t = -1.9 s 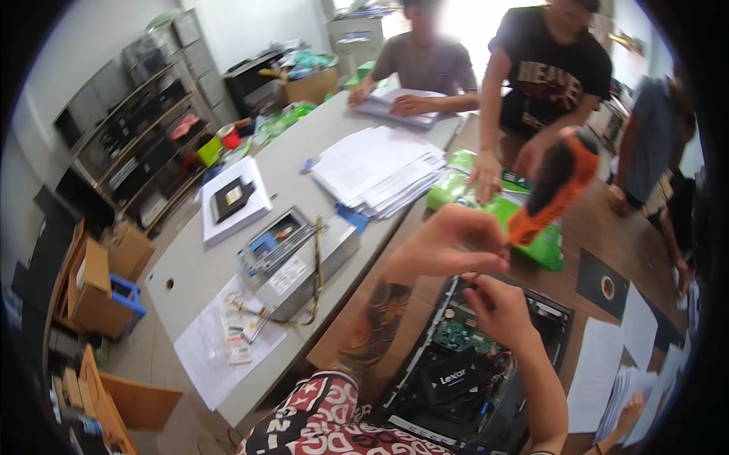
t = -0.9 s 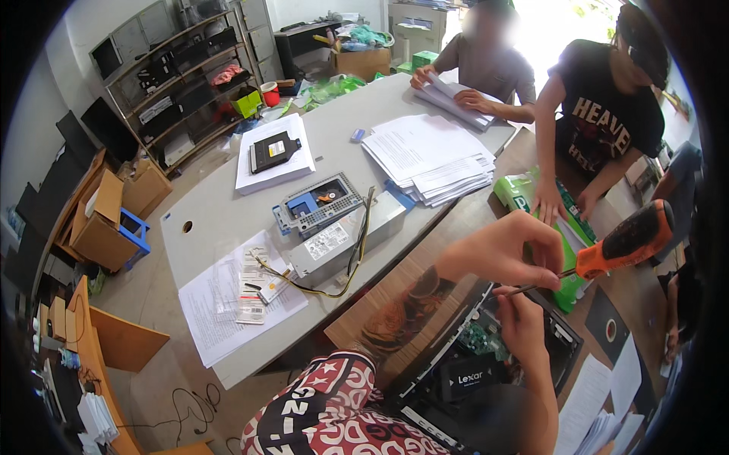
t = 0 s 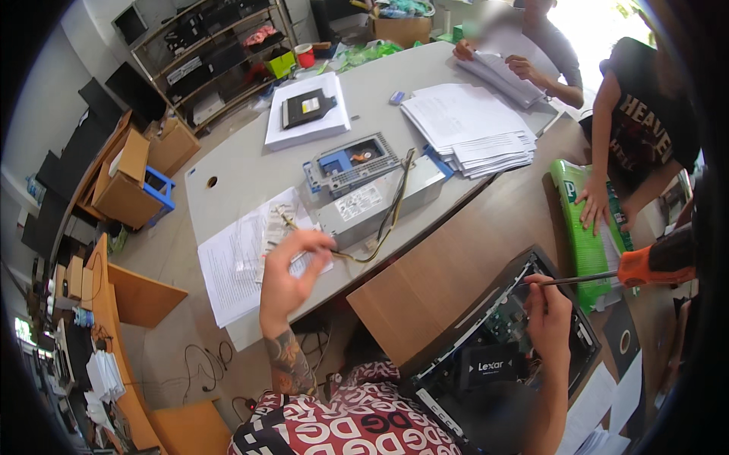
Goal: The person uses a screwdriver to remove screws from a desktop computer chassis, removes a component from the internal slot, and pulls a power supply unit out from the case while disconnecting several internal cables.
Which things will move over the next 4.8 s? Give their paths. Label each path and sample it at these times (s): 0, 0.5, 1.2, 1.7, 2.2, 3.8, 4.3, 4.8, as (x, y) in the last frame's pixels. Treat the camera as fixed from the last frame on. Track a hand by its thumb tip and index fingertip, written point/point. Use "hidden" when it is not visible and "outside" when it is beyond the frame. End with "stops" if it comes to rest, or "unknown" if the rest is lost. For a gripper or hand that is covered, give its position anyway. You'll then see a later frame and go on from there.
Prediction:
orange and black screwdriver: (636, 268) (638, 262) (618, 247) (612, 230) (545, 221) (578, 226) (604, 222) (597, 227)
metal drive cage with blue clips: (352, 164) (356, 162) (334, 140) (410, 112) (520, 158) (605, 192) stops
left hand: (335, 265)/(336, 254) (321, 159)/(312, 164) (290, 152)/(294, 155) (338, 125)/(344, 124) (499, 153)/(499, 155) (575, 269)/(575, 254) (583, 256)/(593, 252) (583, 267)/(589, 248)
right hand: (533, 286)/(528, 282) (539, 284)/(534, 280) (532, 284)/(531, 278) (536, 280)/(536, 280) (521, 282)/(522, 280) (526, 284)/(528, 273) (535, 284)/(539, 272) (532, 285)/(538, 271)

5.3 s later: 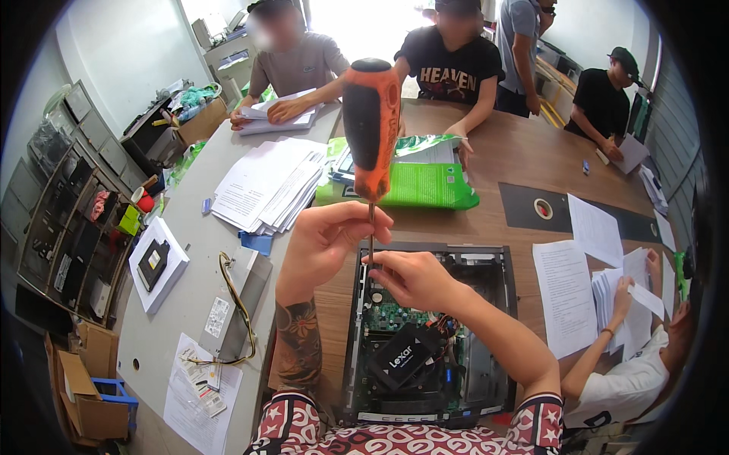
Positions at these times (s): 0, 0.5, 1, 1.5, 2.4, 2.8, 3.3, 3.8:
orange and black screwdriver: (372, 184) (358, 176) (360, 201) (359, 187) (372, 204) (364, 172) (375, 184) (366, 189)
left hand: (380, 236)/(376, 223) (375, 216)/(356, 204) (372, 232)/(361, 235) (376, 222)/(365, 221) (380, 241)/(382, 210) (371, 207)/(390, 201) (377, 220)/(387, 213) (384, 227)/(368, 222)
right hand: (375, 277)/(373, 263) (375, 278)/(372, 262) (373, 282)/(370, 266) (374, 280)/(372, 264) (370, 278)/(371, 271) (375, 268)/(373, 257) (408, 250)/(403, 247) (402, 258)/(401, 255)

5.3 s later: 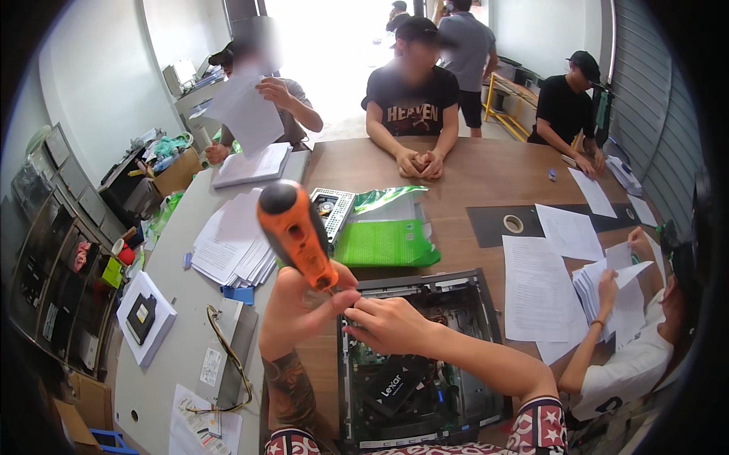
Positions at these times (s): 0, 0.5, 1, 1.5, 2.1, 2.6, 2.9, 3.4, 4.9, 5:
orange and black screwdriver: (320, 274) (312, 247) (341, 223) (323, 239) (334, 217) (324, 222) (331, 228) (331, 231) (343, 240) (355, 244)
left hand: (357, 299)/(349, 285) (333, 285)/(341, 273) (350, 272)/(345, 258) (340, 284)/(334, 276) (345, 274)/(344, 259) (350, 267)/(334, 261) (342, 274)/(349, 264) (352, 272)/(335, 260) (344, 273)/(327, 226) (351, 279)/(337, 232)
right hand: (350, 327)/(352, 316) (345, 318)/(349, 310) (345, 315)/(350, 310) (346, 319)/(348, 312) (353, 317)/(349, 304) (357, 318)/(348, 295) (353, 320)/(349, 298) (354, 322)/(351, 304) stops

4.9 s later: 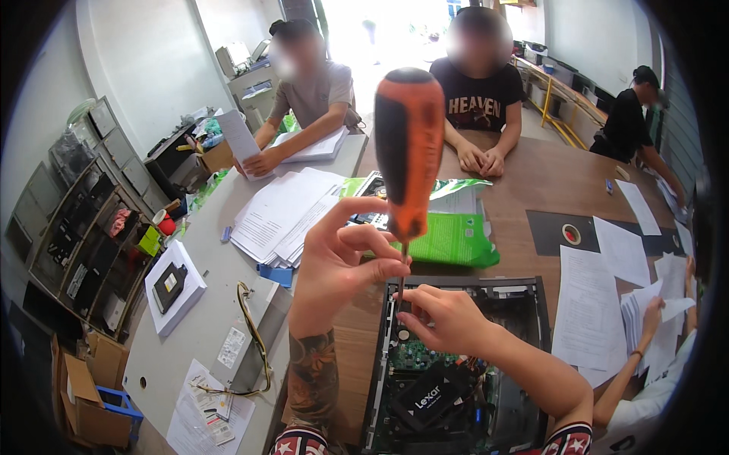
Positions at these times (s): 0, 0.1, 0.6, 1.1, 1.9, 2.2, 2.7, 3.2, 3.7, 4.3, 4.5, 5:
orange and black screwdriver: (407, 224) (417, 232) (409, 234) (394, 250) (395, 243) (410, 260) (399, 229) (390, 231) (389, 224) (436, 223) (385, 230) (416, 212)
left hand: (403, 262)/(391, 206) (410, 269)/(401, 213) (420, 277)/(409, 248) (399, 270)/(398, 228) (391, 255)/(382, 211) (401, 266)/(400, 212) (401, 269)/(401, 245) (403, 272)/(402, 251) (396, 259)/(404, 244) (436, 258)/(423, 206) (368, 231)/(383, 199) (367, 231)/(396, 208)
right hand: (403, 319)/(402, 299) (405, 319)/(403, 298) (405, 320)/(401, 301) (404, 322)/(399, 303) (405, 321)/(401, 301) (392, 322)/(394, 316) (392, 317)/(389, 305) (397, 321)/(398, 296) (405, 313)/(405, 286) (424, 196)/(402, 174) (404, 197)/(379, 181) (415, 190)/(387, 180)

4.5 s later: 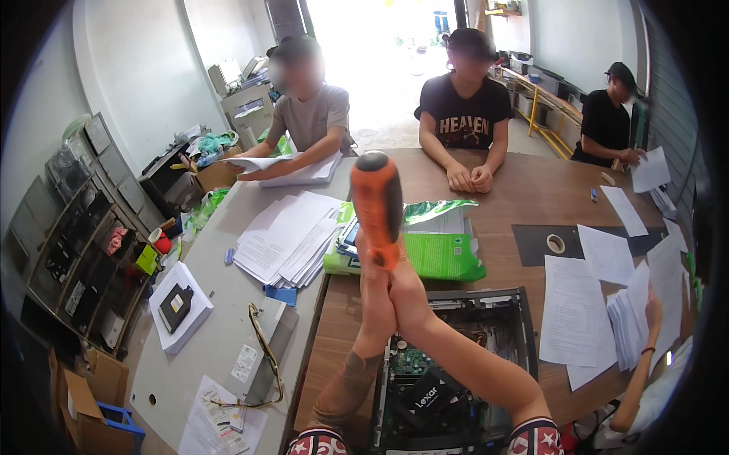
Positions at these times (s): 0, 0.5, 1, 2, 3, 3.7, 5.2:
orange and black screwdriver: (385, 255) (412, 238) (390, 256) (389, 251) (383, 258) (384, 247) (396, 202)
left hand: (371, 256)/(381, 226) (370, 256)/(393, 233) (373, 249)/(387, 221) (364, 245)/(382, 218) (372, 241)/(380, 208) (372, 234)/(394, 204) (360, 241)/(403, 212)
right hand: (401, 228)/(378, 211) (410, 219)/(384, 209) (395, 238)/(383, 221) (399, 235)/(382, 217) (402, 229)/(375, 224) (402, 224)/(383, 220) (429, 223)/(401, 215)

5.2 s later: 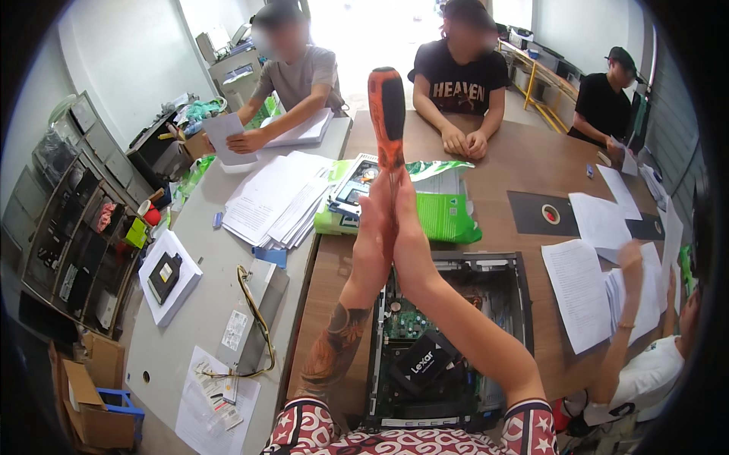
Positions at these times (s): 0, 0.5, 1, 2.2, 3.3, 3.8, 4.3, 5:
orange and black screwdriver: (391, 156) (397, 160) (394, 175) (352, 429) (506, 181) (473, 190) stops
left hand: (353, 194)/(398, 167) (372, 178)/(417, 162) (381, 197)/(411, 168) (375, 413)/(388, 398) (418, 243)/(427, 220) (409, 230)/(419, 230) (410, 234)/(418, 233) (403, 233)/(410, 232)
right hand: (425, 178)/(395, 171) (406, 180)/(395, 164) (410, 193)/(393, 177) (419, 168)/(406, 188) (467, 152)/(456, 151) (450, 167)/(443, 162) (451, 169)/(444, 172) (454, 169)/(446, 161)

